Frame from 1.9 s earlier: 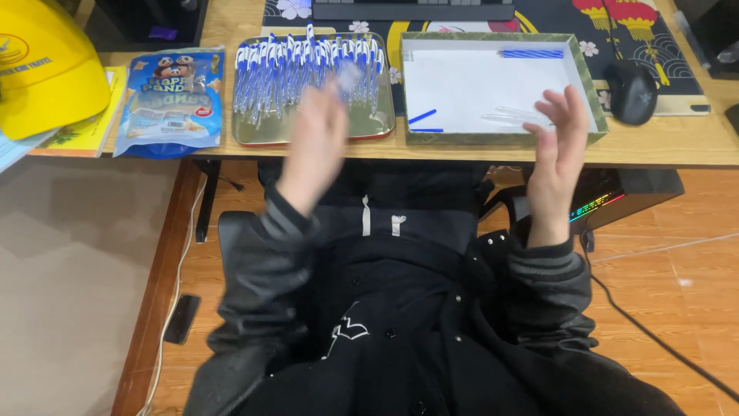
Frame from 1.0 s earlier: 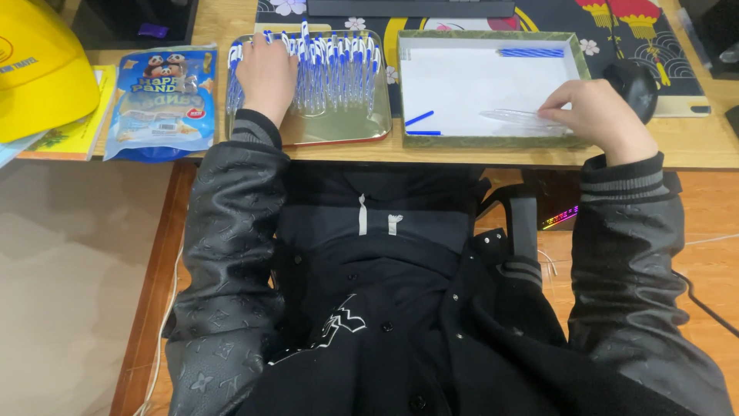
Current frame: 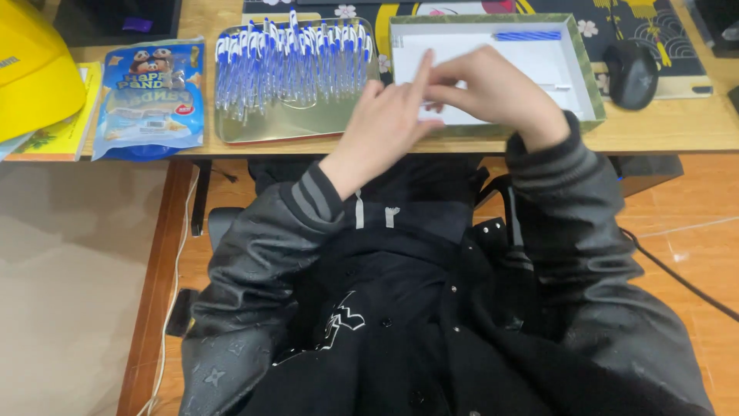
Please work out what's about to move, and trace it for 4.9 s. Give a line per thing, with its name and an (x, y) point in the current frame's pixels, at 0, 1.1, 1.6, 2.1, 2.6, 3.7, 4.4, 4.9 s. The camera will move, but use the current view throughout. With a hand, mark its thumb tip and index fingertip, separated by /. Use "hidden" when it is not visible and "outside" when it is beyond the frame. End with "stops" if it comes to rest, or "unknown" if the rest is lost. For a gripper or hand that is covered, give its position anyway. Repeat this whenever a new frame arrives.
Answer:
clear pen barrel with white clip: (420, 106) (369, 115) (370, 120) (362, 114) (363, 126) (354, 122) (342, 131) (353, 129)
left hand: (445, 126)/(431, 55) (380, 121)/(379, 118) (383, 126)/(380, 121) (380, 114)/(383, 104) (381, 119)/(383, 110) (366, 116)/(374, 107) (354, 122)/(363, 113) (366, 122)/(375, 115)
right hand: (425, 94)/(426, 105) (409, 49)/(408, 51) (420, 55)/(421, 60) (388, 109)/(386, 105) (393, 103)/(386, 94) (403, 70)/(394, 51) (529, 54)/(533, 45) (537, 46)/(543, 51)

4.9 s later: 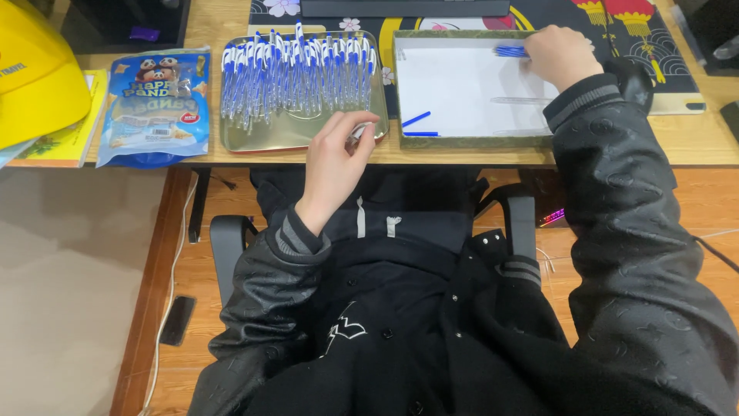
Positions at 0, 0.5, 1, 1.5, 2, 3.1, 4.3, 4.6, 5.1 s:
clear pen barrel with white clip: (357, 135) (348, 155) (357, 164) (388, 168) (387, 164) (360, 152) (397, 193) stops
thin blue ink refill: hidden (506, 55) (498, 31) (450, 117) (439, 118) hidden hidden hidden hidden
short blue pen plunger: (416, 119) (416, 119) (416, 119) (416, 119) (416, 119) (409, 121) (432, 169) (431, 170) (423, 173)
left hand: (370, 129)/(378, 122) (357, 110)/(367, 98) (357, 122)/(358, 105) (413, 159)/(418, 149) (411, 157)/(413, 149) (373, 143)/(378, 128) (418, 184)/(418, 177) stops
right hand: (535, 58)/(541, 63) (514, 64)/(525, 59) (506, 25)/(494, 16) (440, 121)/(440, 104) (421, 128)/(421, 122) (410, 117)/(405, 111) (429, 176)/(429, 165) (431, 174)/(438, 154) (430, 174)/(431, 163)

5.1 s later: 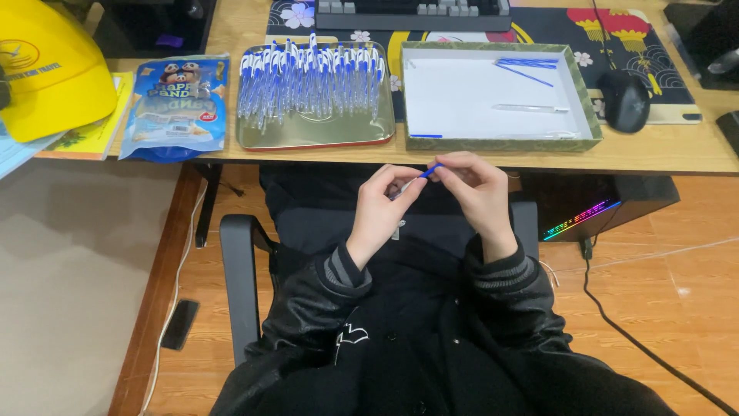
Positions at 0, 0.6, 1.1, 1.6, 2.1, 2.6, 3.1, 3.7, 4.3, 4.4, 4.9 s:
clear pen barrel with white clip: (401, 190) (405, 189) (403, 188) (407, 174) (393, 164) (389, 163) (397, 167) (395, 147) hidden hidden hidden
left hand: (424, 181)/(421, 175) (426, 184)/(424, 174) (419, 185)/(421, 163) (414, 179)/(410, 167) (397, 169)/(397, 154) (390, 168)/(389, 145) (399, 171)/(396, 150) (400, 152)/(400, 139) (331, 67)/(326, 49) (339, 64)/(328, 50) (384, 80)/(380, 70)
right hand: (436, 170)/(438, 159) (434, 176)/(434, 165) (425, 177)/(426, 168) (438, 163)/(437, 159) (434, 168)/(425, 136) (430, 171)/(418, 147) (428, 175)/(409, 159) (435, 167)/(443, 121) (529, 101)/(530, 102) (533, 93)/(531, 85) (526, 113)/(522, 112)

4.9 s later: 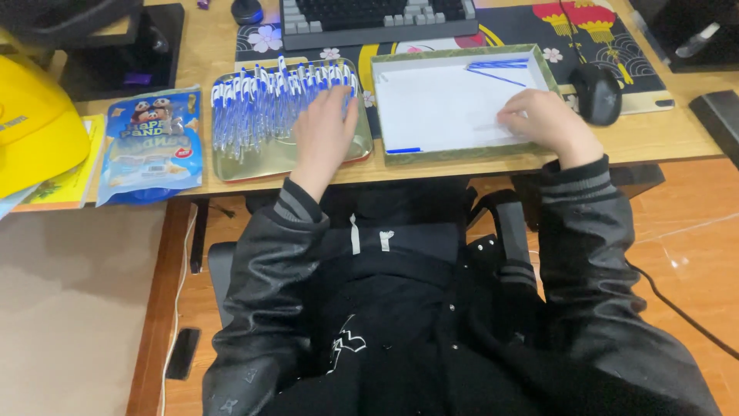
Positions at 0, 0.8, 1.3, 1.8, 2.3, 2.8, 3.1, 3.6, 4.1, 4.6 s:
clear pen barrel with white clip: (508, 118) (382, 152) (369, 173) (374, 177) (361, 183) (377, 214) (371, 201) (375, 202) (376, 197) (381, 190)
small metal spring: (383, 77) hidden hidden hidden (393, 127) (410, 167) (403, 164) hidden hidden hidden
left hand: (356, 102)/(352, 92) (381, 170)/(381, 154) (381, 184)/(381, 172) (387, 185)/(386, 173) (379, 183)/(380, 166) (394, 196)/(391, 180) stops
right hand: (501, 119)/(498, 118) (389, 84)/(392, 106) (388, 83)/(389, 89) (388, 76)/(386, 72) (391, 110)/(385, 108) (403, 170)/(403, 165) (399, 168)/(397, 163) (397, 172)/(394, 166) (484, 77)/(503, 96) (504, 79)/(503, 69)

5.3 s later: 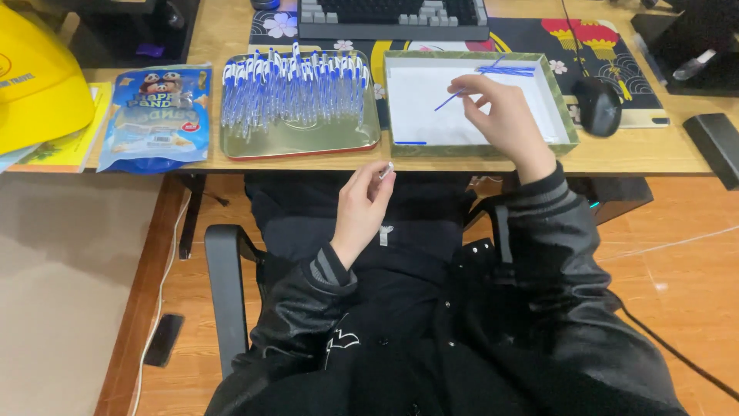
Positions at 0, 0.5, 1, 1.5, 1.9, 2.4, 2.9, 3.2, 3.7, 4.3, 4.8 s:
clear pen barrel with white clip: (382, 176) (384, 192) (385, 187) (377, 184) (376, 186) (374, 189) (374, 188) (374, 187) (374, 187) (375, 189) (357, 109)
thin blue ink refill: (465, 87) (428, 147) (427, 145) (408, 159) hidden hidden hidden hidden hidden hidden hidden
clear pen barrel with white clip: hidden (521, 140) (521, 140) (521, 140) (513, 140) (509, 131) (508, 127) stops
left hand: (391, 178)/(391, 169) (402, 185)/(404, 177) (398, 183)/(400, 174) (391, 178)/(391, 172) (391, 179)/(395, 173) (390, 177)/(396, 174) (391, 178)/(394, 176) (391, 178)/(394, 176) (390, 179)/(393, 176) (393, 180)/(393, 176) (350, 70)/(359, 64)
right hand: (465, 97)/(451, 87) (421, 150)/(415, 139) (422, 148)/(424, 135) (417, 164)/(410, 157) (503, 137)/(503, 141) (501, 124)/(499, 125) (493, 119)/(488, 121) (508, 85)/(504, 92) (508, 76)/(509, 80) (497, 74)/(493, 76) (478, 66)/(474, 69)

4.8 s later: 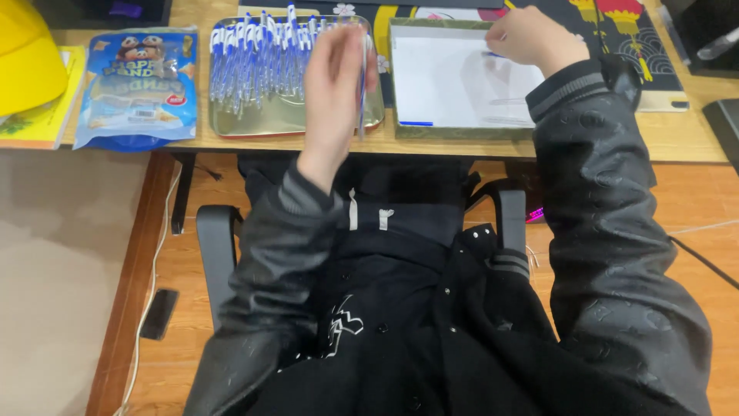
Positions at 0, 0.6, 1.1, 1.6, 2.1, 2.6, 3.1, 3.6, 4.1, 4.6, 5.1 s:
clear pen barrel with white clip: (363, 88) (358, 107) (395, 147) (393, 175) (398, 179) (403, 179) (391, 182) (424, 186) (416, 184) (302, 73) hidden
short blue pen plunger: (416, 122) (410, 120) (428, 146) (437, 164) (433, 170) (429, 174) (438, 178) (448, 183) (460, 189) hidden hidden
left hand: (356, 42)/(366, 35) (347, 68)/(357, 59) (408, 142)/(414, 137) (420, 167)/(420, 160) (421, 173)/(419, 165) (417, 177)/(420, 161) (414, 179)/(417, 157) (433, 191)/(434, 178) (423, 190)/(419, 178) (305, 94)/(300, 60) (236, 49)/(248, 44)
right hand: (494, 39)/(488, 42) (407, 129)/(407, 124) (431, 133)/(431, 115) (433, 159)/(438, 142) (435, 158)/(434, 152) (433, 160)/(432, 152) (414, 174)/(417, 170) (449, 177)/(460, 113) (505, 177)/(510, 111) (515, 146)/(526, 109) (535, 86)/(531, 62)

